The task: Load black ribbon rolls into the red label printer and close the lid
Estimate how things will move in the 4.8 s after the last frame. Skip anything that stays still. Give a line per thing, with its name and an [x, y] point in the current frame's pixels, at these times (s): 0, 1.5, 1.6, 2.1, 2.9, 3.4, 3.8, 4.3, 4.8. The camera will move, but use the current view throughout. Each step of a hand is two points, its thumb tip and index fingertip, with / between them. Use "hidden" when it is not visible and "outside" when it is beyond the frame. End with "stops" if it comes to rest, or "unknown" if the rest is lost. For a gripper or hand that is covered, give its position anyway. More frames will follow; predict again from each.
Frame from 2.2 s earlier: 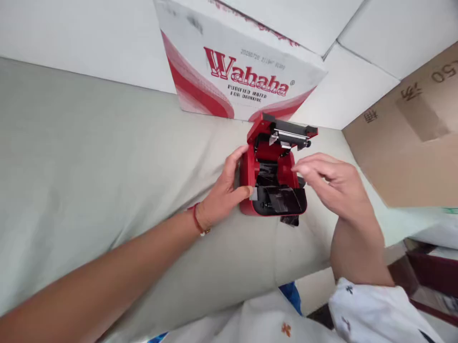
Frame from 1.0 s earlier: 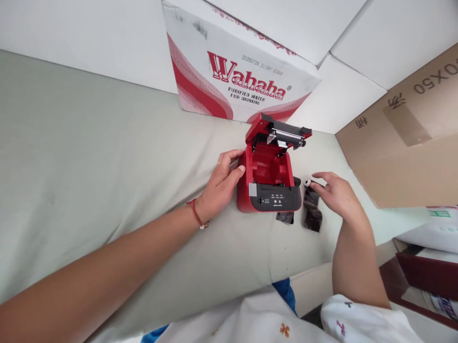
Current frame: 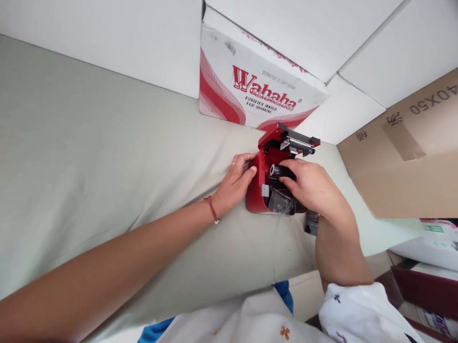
left hand: [254, 166]/[256, 158] [255, 166]/[257, 158] [255, 166]/[257, 158] [255, 167]/[257, 159] [255, 168]/[257, 161] [267, 194]/[277, 179] [275, 219]/[286, 214] [275, 215]/[292, 219] [274, 218]/[294, 218]
right hand: [284, 176]/[276, 170] [285, 170]/[271, 155] [286, 170]/[273, 159] [283, 172]/[273, 160] [281, 168]/[272, 166] [291, 172]/[286, 173] [335, 142]/[328, 137] [323, 156]/[303, 150] [296, 179]/[289, 191]

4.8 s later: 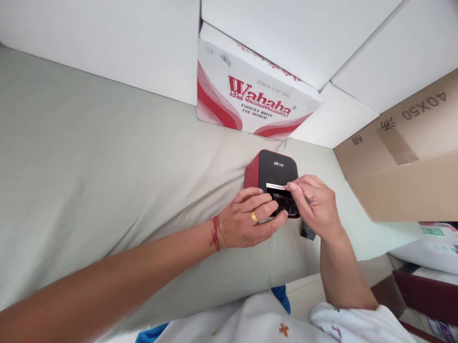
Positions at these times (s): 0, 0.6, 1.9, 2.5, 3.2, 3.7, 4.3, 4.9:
black ribbon roll with white core: [307, 229] [307, 229] hidden hidden [311, 188] [318, 187] [274, 174] [269, 178]
black ribbon roll with white core: hidden hidden [319, 175] hidden hidden [283, 226] stops
left hand: [269, 222]/[288, 222] [265, 194]/[261, 151] [262, 186]/[259, 157] [261, 185]/[259, 157] [262, 184]/[259, 157] [262, 185]/[260, 156] [262, 190]/[262, 162] [268, 220]/[286, 212]
right hand: [290, 184]/[284, 196] [290, 218]/[279, 213] [318, 183]/[316, 173] [315, 191]/[314, 183] [312, 193]/[305, 182] [322, 194]/[315, 181] [275, 174]/[265, 163] [304, 154]/[296, 153]

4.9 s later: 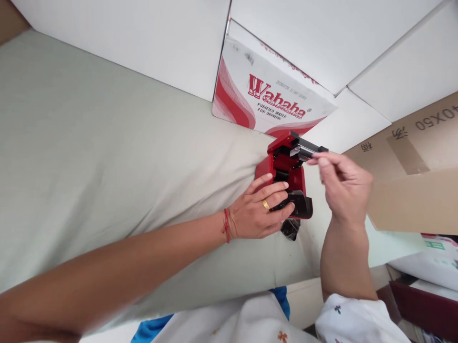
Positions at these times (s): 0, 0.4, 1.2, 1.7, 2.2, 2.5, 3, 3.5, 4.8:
black ribbon roll with white core: [281, 177] [281, 177] [281, 177] [281, 177] [281, 177] [281, 177] [283, 178] hidden [312, 223]
black ribbon roll with white core: [291, 228] [291, 228] [291, 228] [291, 228] [291, 228] [291, 228] [291, 228] [291, 228] [292, 179]
left hand: [277, 219]/[295, 213] [278, 214]/[291, 210] [267, 189]/[283, 177] [268, 191]/[279, 179] [265, 192]/[271, 160] [267, 193]/[271, 164] stops
right hand: [319, 157]/[309, 155] [322, 163]/[306, 156] [306, 190]/[294, 188] [302, 206]/[291, 200] [303, 217]/[291, 213] [295, 177]/[288, 176] [285, 182]/[283, 178] unknown

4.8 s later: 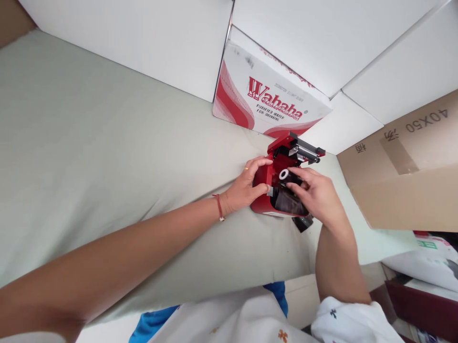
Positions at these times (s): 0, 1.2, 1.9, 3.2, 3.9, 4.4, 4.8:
black ribbon roll with white core: [305, 219] [305, 219] [305, 219] [305, 219] [305, 219] [313, 209] [317, 205]
black ribbon roll with white core: [290, 177] [279, 181] [279, 181] [279, 181] [284, 178] [317, 204] [313, 206]
left hand: [266, 188]/[272, 164] [285, 226]/[299, 226] [271, 192]/[287, 175] [268, 190]/[269, 159] stops
right hand: [289, 183]/[284, 171] [314, 168]/[303, 160] [302, 193]/[289, 184] [316, 198]/[300, 199] [285, 182]/[279, 175] [312, 206]/[312, 200] [310, 207]/[308, 202]

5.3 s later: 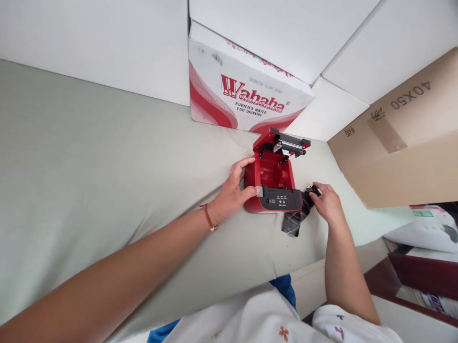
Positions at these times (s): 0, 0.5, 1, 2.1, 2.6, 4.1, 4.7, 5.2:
red label printer with black lid: [275, 175] [274, 177] [272, 177] [276, 175] [273, 179] [262, 158] stops
black ribbon roll with white core: [315, 191] [353, 211] [275, 171] stops
black ribbon roll with white core: [302, 186] [291, 168] stops
left hand: [258, 189]/[255, 160] [257, 191]/[253, 162] [268, 218]/[279, 197] [281, 211]/[285, 215] [280, 211]/[285, 215] [247, 178]/[253, 162] [249, 163]/[245, 132] [247, 164]/[233, 127]
right hand: [311, 191]/[311, 184] [348, 217]/[336, 207] [277, 175]/[267, 166] [295, 159]/[285, 149] [291, 180]/[279, 190] [279, 142]/[274, 138] [271, 184]/[260, 174] [269, 188]/[259, 176]

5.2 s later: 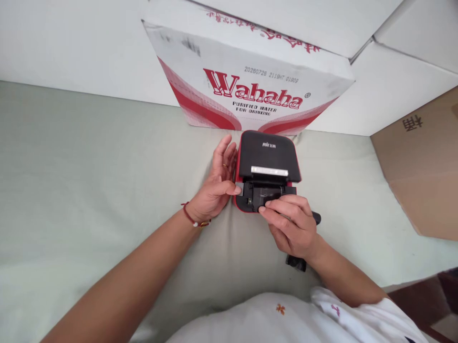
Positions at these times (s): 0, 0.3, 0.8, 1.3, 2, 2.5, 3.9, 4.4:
black ribbon roll with white core: [272, 211] [272, 211] [262, 164] [333, 168] [322, 189] stops
black ribbon roll with white core: [314, 219] [314, 219] [314, 219] [314, 219] [314, 219] [321, 242] [256, 165] hidden
left hand: [242, 189]/[230, 136] [243, 189]/[237, 143] [233, 166]/[233, 157] [235, 168]/[233, 159] [236, 169]/[233, 160] [236, 166]/[236, 160] [258, 217]/[273, 211] [258, 214]/[272, 211]
right hand: [270, 219]/[252, 213] [278, 193]/[266, 188] [267, 169]/[265, 165] [325, 175]/[322, 166] [324, 207]/[321, 205] [316, 243]/[299, 232] [302, 133]/[295, 107] [291, 174]/[270, 173]

